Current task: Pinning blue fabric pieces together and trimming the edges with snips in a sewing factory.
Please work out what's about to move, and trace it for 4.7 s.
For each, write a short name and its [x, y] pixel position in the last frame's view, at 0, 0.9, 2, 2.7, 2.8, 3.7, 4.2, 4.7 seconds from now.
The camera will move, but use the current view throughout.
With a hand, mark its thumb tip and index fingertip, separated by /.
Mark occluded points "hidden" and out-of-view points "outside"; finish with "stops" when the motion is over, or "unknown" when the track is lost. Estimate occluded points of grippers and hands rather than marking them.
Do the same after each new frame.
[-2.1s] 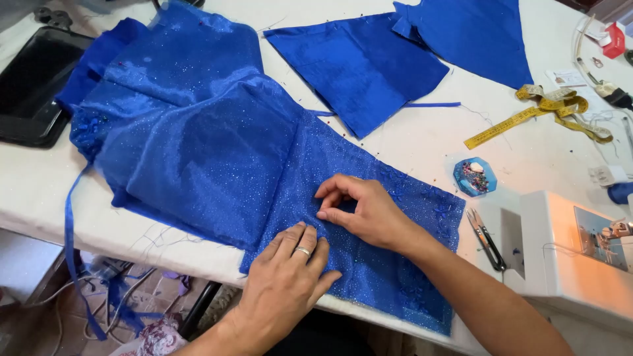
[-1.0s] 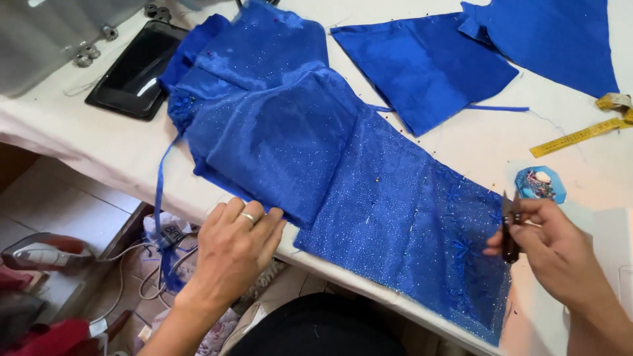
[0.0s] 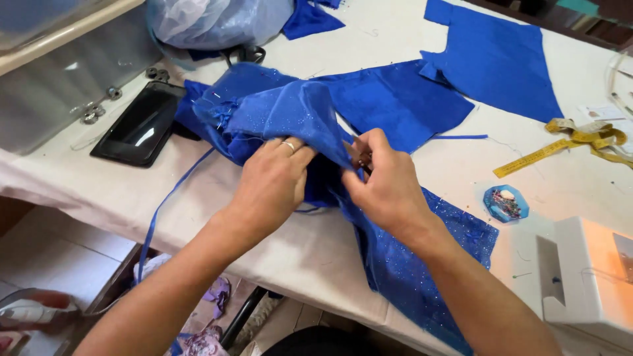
blue satin garment with glittery overlay: [321, 163] [361, 142] [353, 131] [341, 148] [322, 127] [401, 134] [414, 91] [420, 98]
black thread snips: [360, 160] [347, 205] [516, 42] [436, 43] [450, 47] [503, 60] [496, 90] [503, 95]
left hand: [304, 161]/[318, 154] [409, 124]/[396, 124] [346, 150]/[341, 150] [327, 158]/[325, 159] [330, 157]/[327, 157] [435, 100]/[430, 100] outside outside
right hand: [342, 171]/[356, 153] [317, 187]/[319, 183] [449, 58]/[452, 51] [351, 94]/[365, 70] [328, 143]/[346, 97] [479, 83]/[489, 81] [474, 100]/[482, 102] [459, 100]/[482, 91]

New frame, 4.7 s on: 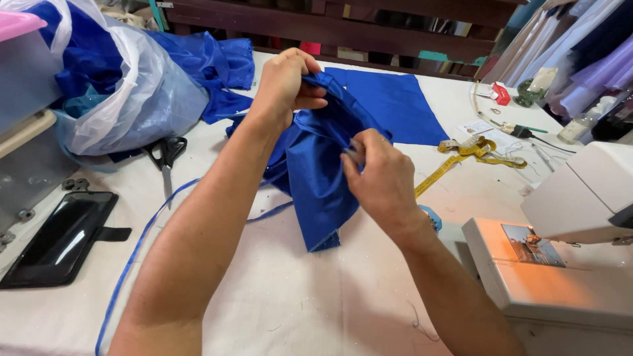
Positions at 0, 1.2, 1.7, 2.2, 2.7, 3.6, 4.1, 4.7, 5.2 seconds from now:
blue satin garment with glittery overlay: [316, 158] [305, 175] [296, 213] [287, 218] [291, 214] [294, 219] stops
black thread snips: [354, 154] [377, 148] [371, 194] [378, 210] [396, 213] [365, 227] [368, 222] stops
left hand: [300, 72]/[318, 68] [250, 105]/[256, 97] [267, 163]/[265, 164] [340, 229]/[336, 208] [349, 203]/[342, 203] [344, 194]/[348, 196] stops
right hand: [344, 155]/[357, 146] [360, 142]/[360, 142] [346, 200]/[346, 199] [356, 219]/[353, 199] [386, 197]/[366, 206] [359, 207]/[347, 220] [361, 201]/[354, 213] stops

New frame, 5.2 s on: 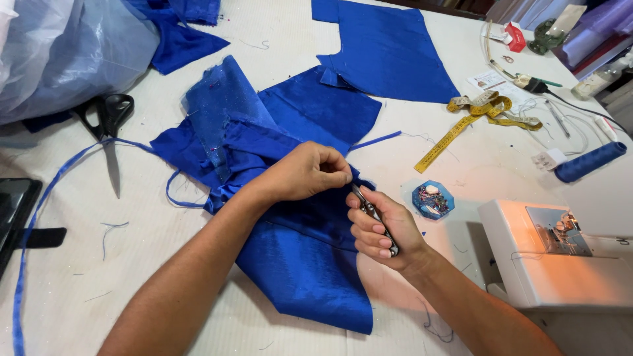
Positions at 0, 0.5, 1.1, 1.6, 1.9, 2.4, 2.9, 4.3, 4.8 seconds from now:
blue satin garment with glittery overlay: [277, 215] [276, 214] [277, 215] [277, 214] [277, 215] [286, 206] stops
black thread snips: [372, 215] [372, 212] [372, 212] [372, 212] [369, 214] [384, 155] [413, 164] [366, 185] [391, 149]
left hand: [346, 179]/[349, 183] [346, 179]/[350, 182] [347, 179]/[351, 181] [347, 178]/[350, 181] [346, 177]/[349, 181] [338, 157]/[342, 159] [330, 149]/[333, 151] [332, 150]/[335, 153] [325, 139]/[330, 143]
right hand: [363, 187]/[355, 203] [363, 185]/[356, 200] [364, 185]/[356, 200] [363, 185]/[357, 199] [361, 186]/[352, 203] [357, 159]/[360, 158] [411, 123]/[382, 134] [353, 161]/[351, 173] [362, 141]/[369, 142]

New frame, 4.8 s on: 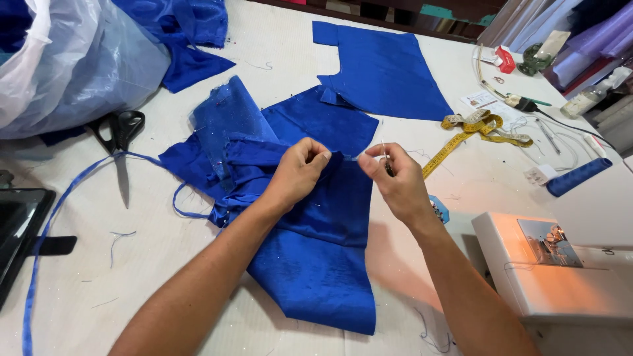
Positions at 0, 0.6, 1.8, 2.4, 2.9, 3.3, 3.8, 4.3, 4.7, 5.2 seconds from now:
black thread snips: [388, 164] [402, 156] [357, 196] [382, 164] [358, 191] [356, 193] [363, 184] [383, 167] stops
left hand: [325, 155]/[330, 158] [314, 149]/[319, 152] [317, 149]/[321, 152] [305, 140]/[311, 143] [308, 142]/[312, 144] [310, 142]/[314, 145] [309, 143]/[314, 145] [288, 117]/[294, 122] [356, 220]/[324, 130] [324, 172]/[330, 167]
right hand: [361, 156]/[367, 157] [408, 130]/[384, 141] [347, 169]/[343, 181] [361, 173]/[367, 175] [354, 168]/[336, 186] [349, 170]/[342, 184] [357, 162]/[348, 178] [366, 173]/[369, 177] [354, 174]/[361, 178] [361, 176]/[366, 182]

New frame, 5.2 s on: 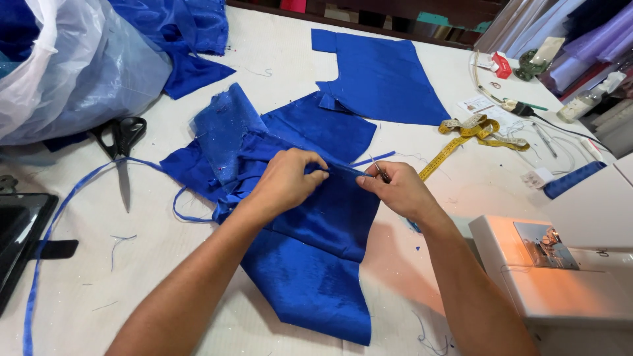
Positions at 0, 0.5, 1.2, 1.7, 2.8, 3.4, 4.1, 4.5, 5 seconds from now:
blue satin garment with glittery overlay: [292, 216] [289, 216] [289, 217] [288, 217] [292, 216] [292, 216] [293, 216] [303, 210] [296, 213]
black thread snips: [380, 172] [354, 195] [352, 199] [379, 173] [352, 193] [352, 193] [378, 164] [384, 170] [347, 190]
left hand: [323, 175]/[329, 170] [325, 171]/[329, 165] [323, 171]/[328, 168] [318, 164]/[321, 161] [311, 161]/[312, 161] [311, 161]/[313, 161] [308, 157]/[310, 156] [294, 135]/[295, 137] [293, 138]/[297, 134]
right hand: [359, 179]/[365, 185] [352, 169]/[332, 195] [342, 175]/[335, 196] [346, 171]/[361, 157] [347, 173]/[340, 192] [345, 173]/[341, 191] [362, 154]/[358, 167] [365, 174]/[370, 182] [345, 169]/[328, 192]

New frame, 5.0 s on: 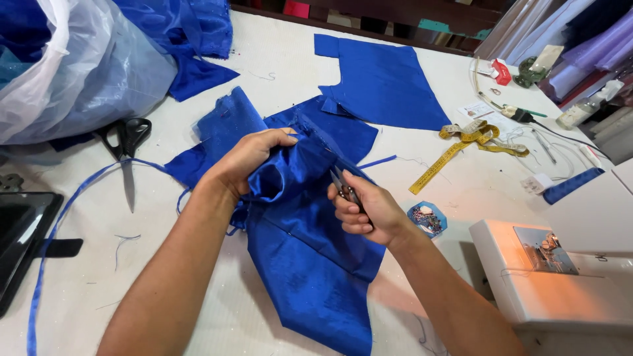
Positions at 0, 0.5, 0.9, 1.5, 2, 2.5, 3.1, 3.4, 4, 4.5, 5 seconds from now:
black thread snips: [348, 193] [350, 194] [356, 187] [375, 175] [375, 182] [348, 201] [343, 199] [344, 197] [345, 199] [365, 180] [383, 159]
left hand: [295, 141]/[299, 137] [296, 144]/[302, 142] [294, 141]/[300, 138] [276, 145]/[272, 152] [329, 188]/[308, 156] [318, 176]/[324, 171] [318, 174]/[327, 172] [318, 175]/[327, 173] [320, 175]/[327, 173] [317, 172]/[319, 170] [307, 158]/[313, 155]
right hand: [346, 172]/[329, 194] [346, 171]/[335, 191] [354, 164]/[342, 189] [354, 179]/[358, 185] [349, 184]/[353, 191] [348, 178]/[330, 203] [341, 180]/[331, 200] [342, 178]/[332, 198] [340, 179]/[334, 197] [343, 181]/[347, 183] [390, 152]/[368, 164]

